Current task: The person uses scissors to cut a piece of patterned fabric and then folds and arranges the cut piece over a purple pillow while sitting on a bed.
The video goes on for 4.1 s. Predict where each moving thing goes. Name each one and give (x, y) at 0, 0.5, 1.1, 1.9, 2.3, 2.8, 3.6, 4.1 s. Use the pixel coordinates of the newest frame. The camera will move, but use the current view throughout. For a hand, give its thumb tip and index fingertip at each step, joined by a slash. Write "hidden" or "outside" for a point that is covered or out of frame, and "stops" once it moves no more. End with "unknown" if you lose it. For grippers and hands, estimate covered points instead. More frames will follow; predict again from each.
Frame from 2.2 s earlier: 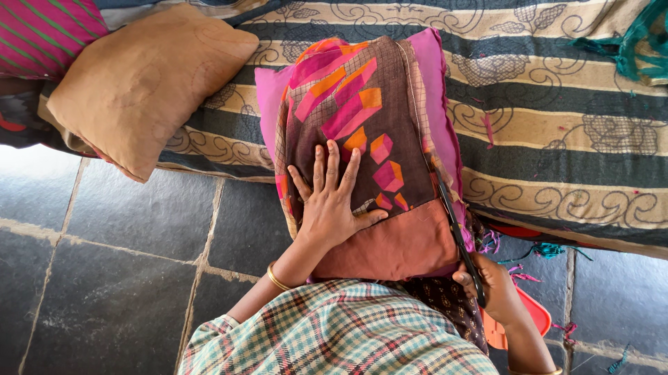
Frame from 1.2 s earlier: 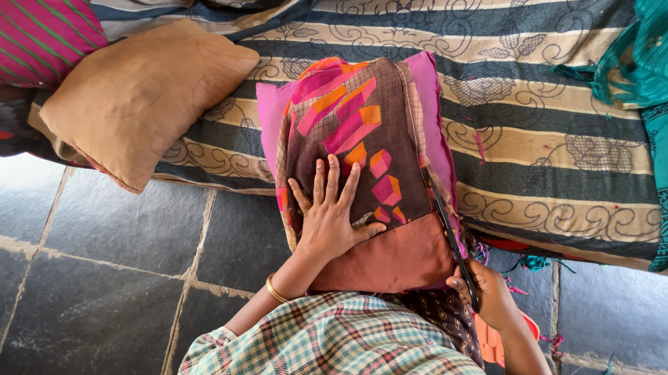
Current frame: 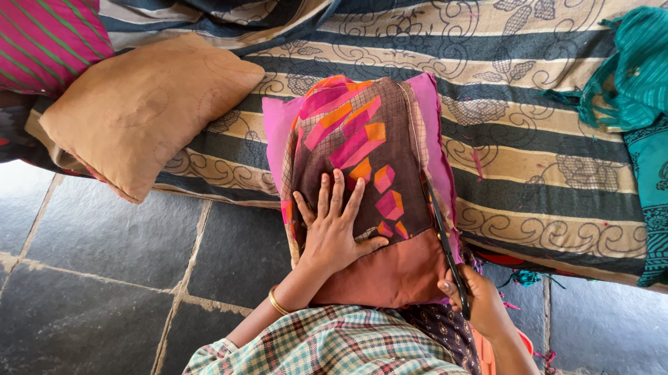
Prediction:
black scissors: (448, 256) (448, 248) (444, 241) (446, 237) (446, 229) (445, 221) (474, 223) (500, 282)
brown fabric with pink and orange pattern: (365, 192) (366, 195) (367, 194) (368, 194) (369, 194) (371, 195) (373, 193) (362, 227)
left hand: (388, 245)/(360, 179) (388, 246)/(361, 181) (390, 246)/(362, 180) (391, 246)/(363, 180) (392, 246)/(364, 181) (394, 247)/(367, 181) (313, 227)/(286, 194) (302, 287)/(293, 259)
right hand: (441, 282)/(447, 287) (441, 274)/(446, 278) (436, 266)/(439, 274) (441, 260)/(442, 268) (439, 252)/(439, 255) (439, 251)/(439, 255) (450, 241)/(469, 240) (469, 306)/(483, 309)

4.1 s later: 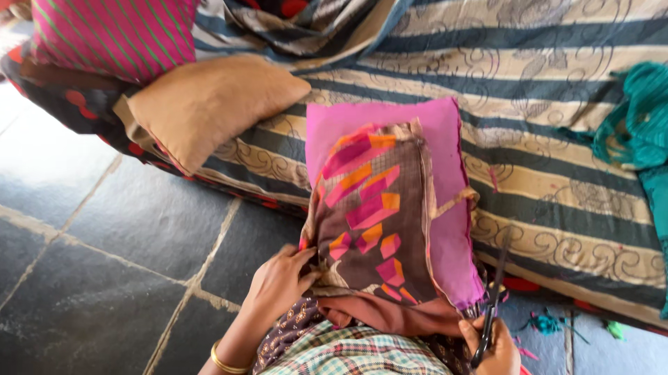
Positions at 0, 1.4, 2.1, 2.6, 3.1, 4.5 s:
black scissors: (494, 302) (442, 279) (442, 283) (441, 270) (441, 268) (449, 239)
left hand: (317, 266)/(311, 242) (405, 284)/(398, 223) stops
right hand: (464, 324)/(477, 328) (431, 302)/(433, 310) (432, 305)/(431, 312) (436, 290)/(432, 299) (434, 288)/(430, 297) (445, 258)/(441, 268)

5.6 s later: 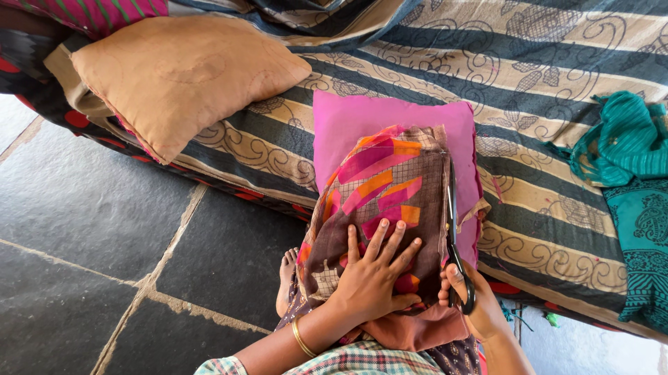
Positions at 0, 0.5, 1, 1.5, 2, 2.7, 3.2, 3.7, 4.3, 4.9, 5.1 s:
black scissors: (452, 248) (450, 238) (453, 237) (453, 221) (452, 221) (457, 214) (461, 207) (463, 206) (463, 198) (465, 213) (468, 215)
right hand: (454, 266)/(443, 273) (450, 258)/(441, 265) (452, 256)/(445, 267) (454, 243)/(448, 255) (447, 244)/(444, 251) (457, 235)/(450, 240) (454, 232)/(458, 242) (462, 229)/(463, 239) (451, 226)/(468, 229) (479, 237)/(466, 247) (472, 238)/(468, 246)

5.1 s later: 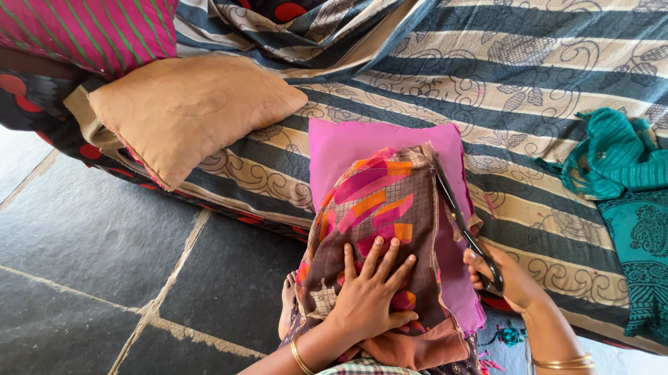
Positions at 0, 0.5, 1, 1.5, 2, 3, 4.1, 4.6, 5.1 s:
black scissors: (463, 229) (459, 211) (456, 209) (509, 213) (530, 225) stops
brown fabric with pink and orange pattern: (377, 252) (376, 253) (375, 252) (374, 251) (369, 253) (369, 249) (368, 245) (360, 257) (362, 277)
thin beige fabric strip: (475, 222) (475, 222) (475, 222) (475, 222) (475, 222) (452, 241) (518, 343) stops
left hand: (415, 319)/(411, 255) (415, 319)/(411, 256) (414, 319)/(410, 256) (413, 318)/(409, 256) (406, 319)/(403, 257) (401, 319)/(397, 260) (392, 311)/(389, 254) (415, 325)/(399, 266) (388, 325)/(387, 313)
right hand: (470, 252)/(466, 260) (451, 233)/(458, 242) (445, 232)/(461, 242) (491, 220)/(491, 227) (453, 222)/(471, 196) (443, 243)/(446, 240) (441, 303)/(454, 287) (402, 338)/(397, 326) (424, 292)/(413, 265)

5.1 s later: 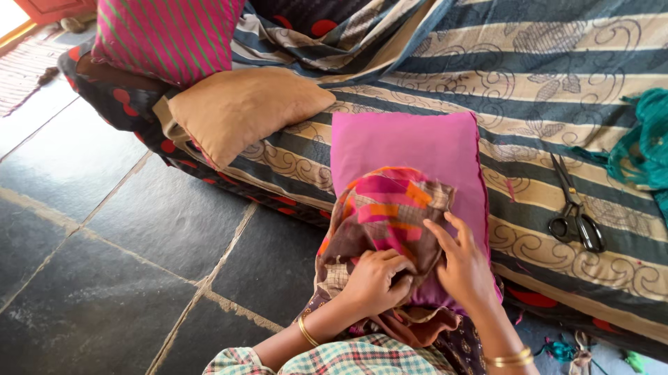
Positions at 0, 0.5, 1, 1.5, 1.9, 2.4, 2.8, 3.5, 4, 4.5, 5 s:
brown fabric with pink and orange pattern: (384, 237) (403, 263) (414, 73) (398, 116) (367, 181) (379, 190) (391, 185) (387, 195) (377, 184) (388, 183) (384, 174)
left hand: (407, 281)/(407, 271) (332, 252)/(331, 224) (286, 31)/outside (279, 149)/(294, 124) (278, 225)/(276, 193) (430, 114)/(422, 115) (450, 110)/(448, 106) (453, 133)/(444, 128) (440, 112)/(440, 112) (448, 100)/(432, 83) (448, 268)/(457, 225)
right hand: (446, 257)/(432, 229) (528, 252)/(519, 233) (654, 26)/(625, 13) (528, 205)/(510, 188) (448, 276)/(440, 259) (432, 292)/(428, 280) (426, 290)/(423, 279) (434, 278)/(432, 267) (441, 273)/(441, 262) (454, 272)/(459, 266) (551, 230)/(570, 220)

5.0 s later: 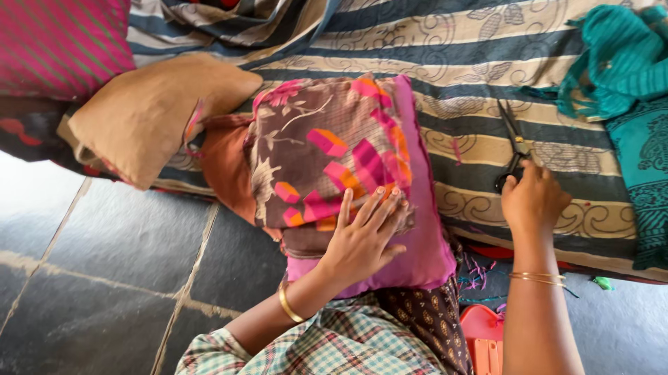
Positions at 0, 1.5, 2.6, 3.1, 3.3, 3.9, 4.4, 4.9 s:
black scissors: (519, 152) (434, 314) (457, 272) (473, 278) (480, 280) (502, 288) (479, 295) (430, 317)
brown fabric with pink and orange pattern: (318, 167) (321, 166) (430, 113) (410, 94) (404, 88) (388, 73) (369, 103) (315, 145)
left hand: (402, 249)/(403, 205) (403, 244)/(401, 238) (444, 191)/(450, 187) unknown
right hand: (510, 178)/(528, 163) (455, 364)/(434, 343) (425, 297)/(426, 293) (435, 277)/(433, 260) (435, 281)/(433, 267) (464, 287)/(451, 288) (446, 308)/(433, 299) (437, 363)/(416, 348)

